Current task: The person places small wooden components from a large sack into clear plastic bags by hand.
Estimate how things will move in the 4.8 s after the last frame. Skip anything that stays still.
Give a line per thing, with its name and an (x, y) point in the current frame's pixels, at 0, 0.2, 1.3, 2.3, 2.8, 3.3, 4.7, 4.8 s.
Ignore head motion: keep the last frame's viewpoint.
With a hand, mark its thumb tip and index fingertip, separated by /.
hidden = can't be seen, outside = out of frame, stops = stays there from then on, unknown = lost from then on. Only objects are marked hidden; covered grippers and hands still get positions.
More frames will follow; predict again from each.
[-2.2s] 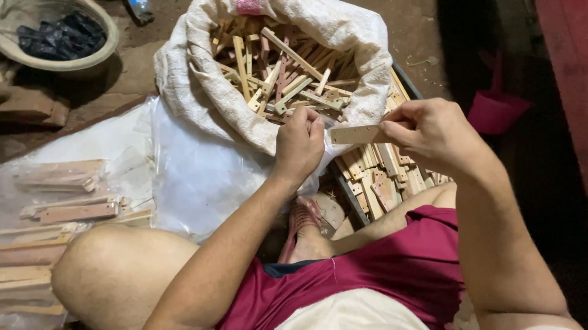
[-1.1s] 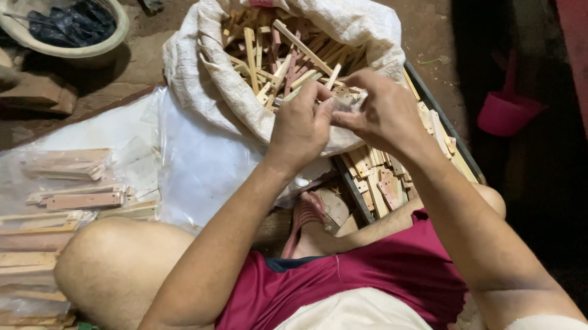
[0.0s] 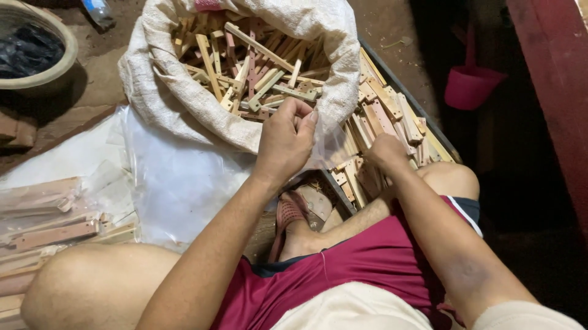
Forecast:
clear plastic bag: (328, 147) (324, 147) (274, 84) (194, 164) (202, 161) (204, 155) (254, 124) (252, 124)
long thin wooden stick: hidden hidden hidden hidden hidden hidden (337, 35) (309, 52)
left hand: (311, 114)/(312, 116) (309, 116)/(311, 116) (180, 75)/(208, 76) (180, 139)/(149, 127) (175, 148)/(177, 146) (176, 140)/(180, 140) (230, 107)/(232, 109) (229, 106)/(230, 111)
right hand: (369, 156)/(380, 156) (420, 111)/(414, 112) (328, 71)/(284, 47) (185, 142)/(168, 136) (207, 138)/(190, 130) (246, 117)/(266, 102) (383, 46)/(382, 45) (376, 50)/(373, 45)

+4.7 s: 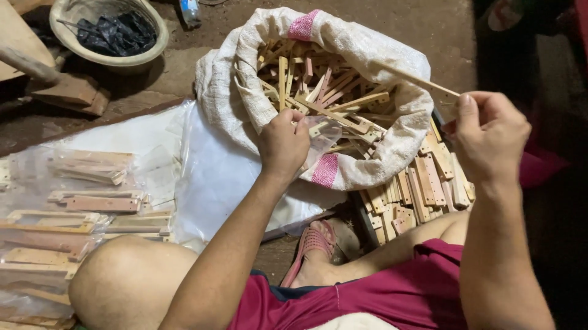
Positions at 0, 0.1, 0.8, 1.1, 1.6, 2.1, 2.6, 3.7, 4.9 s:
clear plastic bag: (320, 142) (319, 141) (300, 149) (297, 145) (299, 147) (300, 145) (303, 150) (289, 153) (243, 117)
long thin wooden stick: (421, 82) (398, 92) (322, 127) (295, 139) (299, 140) (298, 139) hidden hidden hidden
long thin wooden stick: hidden hidden hidden hidden hidden (352, 88) (346, 126) hidden hidden
left hand: (303, 122)/(304, 125) (304, 122)/(303, 125) (294, 127)/(298, 128) (285, 133)/(286, 132) (288, 131)/(289, 132) (288, 131)/(289, 130) (294, 131)/(295, 135) (289, 129)/(286, 124) (258, 116)/(241, 102)
right hand: (463, 101)/(461, 100) (463, 104)/(461, 99) (305, 141)/(310, 152) (329, 103)/(330, 104) (362, 123)/(360, 117) (379, 100)/(376, 94) (395, 128)/(387, 117) (302, 135)/(300, 130) (269, 166)/(272, 154)

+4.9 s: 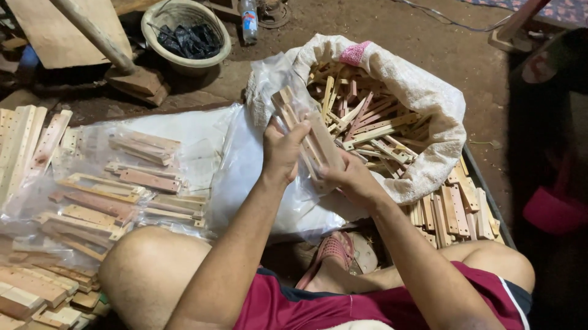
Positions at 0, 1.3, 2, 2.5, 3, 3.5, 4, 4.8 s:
clear plastic bag: (299, 124) (309, 137) (316, 149) (333, 148) (340, 151) (345, 138) (349, 132) (360, 139)
left hand: (313, 124)/(299, 110) (308, 111)/(315, 108) (289, 97)/(295, 101) (323, 135)/(336, 117) (331, 138)/(345, 102) (360, 147)/(311, 84) (331, 100)/(334, 115) (328, 146)/(321, 146)
right hand: (315, 171)/(317, 161) (328, 119)/(329, 105) (331, 128)/(325, 125) (347, 123)/(341, 119) (352, 119)/(343, 127) (365, 109)/(353, 116) (372, 111)/(359, 119) (384, 112)/(371, 120)

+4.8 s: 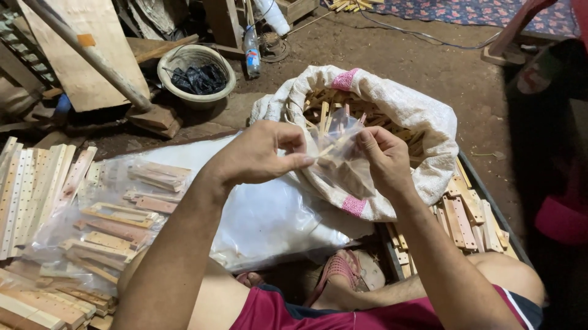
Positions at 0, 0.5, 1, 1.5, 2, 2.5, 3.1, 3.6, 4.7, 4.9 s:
clear plastic bag: (338, 156) (311, 162) (332, 158) (293, 149) (279, 148) (296, 146) (298, 148) (299, 156) (303, 146) (299, 149)
left hand: (306, 163)/(300, 163) (302, 143)/(309, 112) (326, 170)/(323, 170) (307, 169)/(301, 162) (282, 140)/(278, 140) (270, 133)/(278, 134) (272, 129)/(272, 133) (282, 140)/(276, 125) (294, 133)/(293, 131) (311, 150)/(304, 143)
right hand: (360, 130)/(351, 139) (325, 129)/(322, 129) (327, 85)/(327, 115) (299, 191)/(308, 185) (305, 197)/(308, 193) (307, 198)/(307, 191) (302, 203)/(309, 196) (306, 214)/(306, 205) (306, 205)/(312, 199) (303, 197)/(313, 200)

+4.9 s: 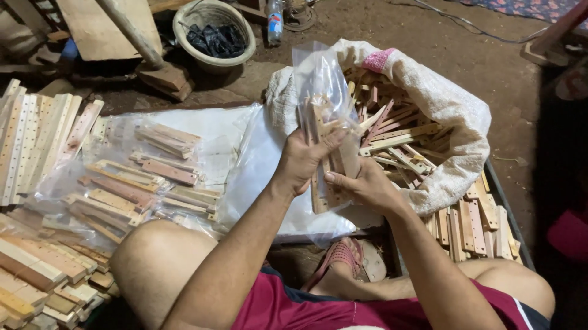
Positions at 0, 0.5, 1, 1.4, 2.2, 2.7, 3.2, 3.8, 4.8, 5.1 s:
clear plastic bag: (329, 130) (270, 133) (170, 165) (164, 160) stops
clear plastic bag: hidden hidden hidden hidden (303, 175) (329, 143) (320, 164) (296, 148) (344, 168) (343, 167)
left hand: (344, 132)/(335, 124) (273, 137)/(265, 131) (174, 166)/(159, 177) (180, 163)/(167, 172) (278, 142)/(267, 139) (312, 129)/(315, 126) (330, 101)/(336, 118) (248, 78)/(240, 76) (334, 147)/(339, 147) (335, 146)/(339, 147)
right hand: (327, 181)/(337, 185) (285, 180)/(296, 176) (190, 189)/(196, 180) (195, 165)/(202, 157) (320, 142)/(314, 152) (360, 145)/(354, 152) (323, 146)/(348, 90) (357, 156)/(354, 156) (363, 147)/(363, 154) (376, 137)/(377, 141)

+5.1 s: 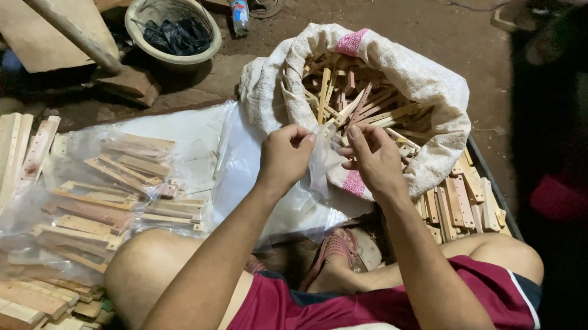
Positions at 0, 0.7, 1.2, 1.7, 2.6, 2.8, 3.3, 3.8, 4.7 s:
clear plastic bag: (322, 160) (336, 154) (343, 151) (402, 189) (415, 205) (419, 188) (417, 181) (402, 184) (401, 183)
short flat wooden slat with holes: hidden hidden hidden hidden (469, 168) (446, 170) hidden hidden hidden
left hand: (311, 139)/(315, 140) (316, 148)/(318, 139) (326, 148)/(329, 142) (392, 186)/(401, 181) (413, 177)/(411, 178) (419, 166)/(418, 166) (407, 165)/(408, 163) (401, 166)/(399, 164) (398, 160)/(398, 161)
right hand: (352, 127)/(354, 130) (348, 137)/(350, 141) (453, 181)/(457, 180) (437, 185)/(459, 195) (460, 164)/(474, 163) (443, 169)/(451, 173) (457, 159)/(454, 171) (433, 203)/(449, 203) (398, 176)/(407, 192)

